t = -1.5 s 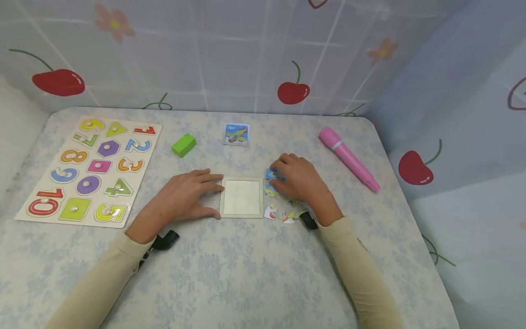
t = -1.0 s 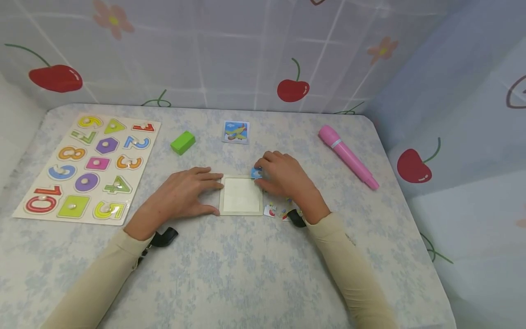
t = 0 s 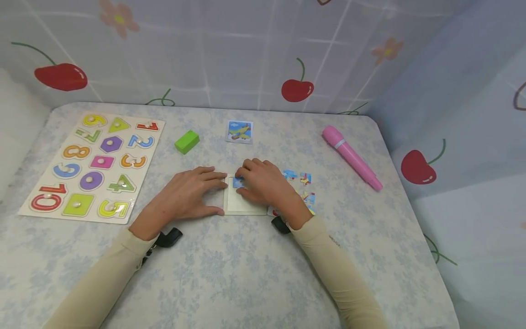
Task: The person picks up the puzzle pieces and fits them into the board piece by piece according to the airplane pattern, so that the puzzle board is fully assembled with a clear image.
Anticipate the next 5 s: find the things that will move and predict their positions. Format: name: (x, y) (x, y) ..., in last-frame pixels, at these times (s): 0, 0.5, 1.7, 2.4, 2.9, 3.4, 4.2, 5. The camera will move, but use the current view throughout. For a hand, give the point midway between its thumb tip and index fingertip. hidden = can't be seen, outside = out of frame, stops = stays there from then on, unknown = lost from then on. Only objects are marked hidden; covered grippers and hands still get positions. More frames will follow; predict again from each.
blue sky edge puzzle piece: (290, 175) (290, 175) hidden (290, 172) (290, 174) (289, 175) (284, 175) (259, 182)
right hand: (240, 184) (236, 185) (255, 175) (283, 173) (290, 175) (292, 176) (288, 177) (262, 182)

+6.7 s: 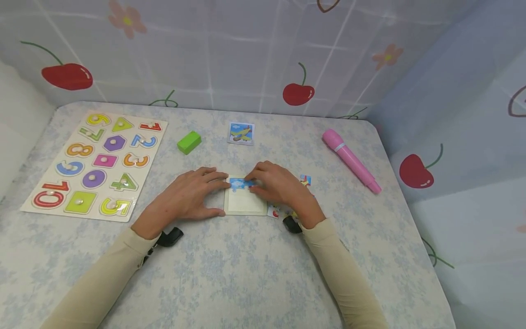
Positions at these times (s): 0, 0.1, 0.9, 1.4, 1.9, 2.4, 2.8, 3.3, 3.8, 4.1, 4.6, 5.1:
red airplane tail puzzle piece: (305, 180) (305, 180) hidden hidden (307, 179) (307, 180) (307, 180) (300, 179) (286, 177) (276, 178) (264, 183) (260, 184)
right hand: (251, 186) (253, 185) (282, 180) (293, 179) (304, 182) (307, 183) (306, 183) (300, 183) (287, 181) (275, 181) (264, 185) (258, 187)

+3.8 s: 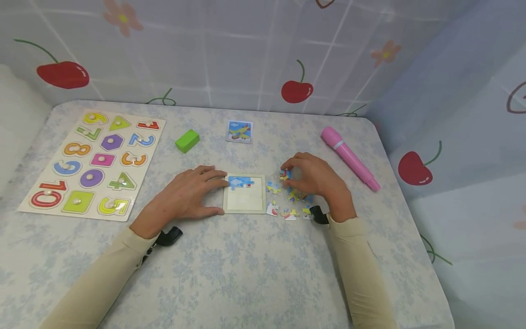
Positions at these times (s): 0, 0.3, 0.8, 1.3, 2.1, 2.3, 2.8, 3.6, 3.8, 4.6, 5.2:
red airplane tail puzzle piece: (285, 175) (275, 177) (263, 181) (259, 182) stops
blue and yellow wingtip puzzle piece: (274, 187) (274, 187) (274, 187) (274, 187) (274, 187) (274, 187) (274, 187) (274, 187) (274, 187) (259, 187) (243, 190)
right hand: (286, 179) (274, 180) (263, 183) (257, 186) (261, 185) (265, 183) (274, 186) (276, 190) (276, 189) (263, 185) (246, 190)

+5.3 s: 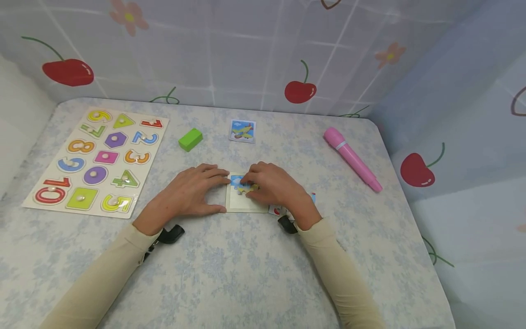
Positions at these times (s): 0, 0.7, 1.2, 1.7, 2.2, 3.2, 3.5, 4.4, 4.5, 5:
right hand: (247, 190) (241, 193) (240, 194) (244, 191) (256, 188) (277, 188) (287, 190) (296, 197) stops

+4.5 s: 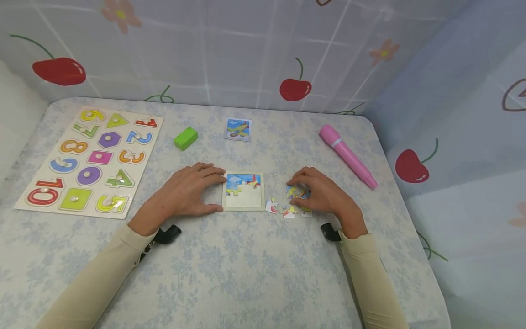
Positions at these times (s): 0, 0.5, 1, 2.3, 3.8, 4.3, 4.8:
yellow airplane body puzzle piece: (293, 192) (288, 189) (280, 187) (258, 182) (245, 189) stops
right hand: (292, 195) (289, 192) (281, 190) (258, 184) (245, 192) (245, 194) (250, 189)

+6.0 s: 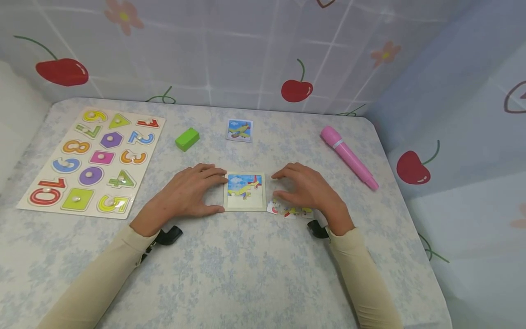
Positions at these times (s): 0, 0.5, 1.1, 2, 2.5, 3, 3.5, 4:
light blue and yellow edge puzzle piece: (309, 194) (309, 194) (309, 194) (306, 194) (299, 190) (286, 185) (273, 182) (260, 187)
right hand: (277, 188) (291, 189) (303, 192) (309, 196) (303, 192) (290, 187) (276, 183) (265, 188)

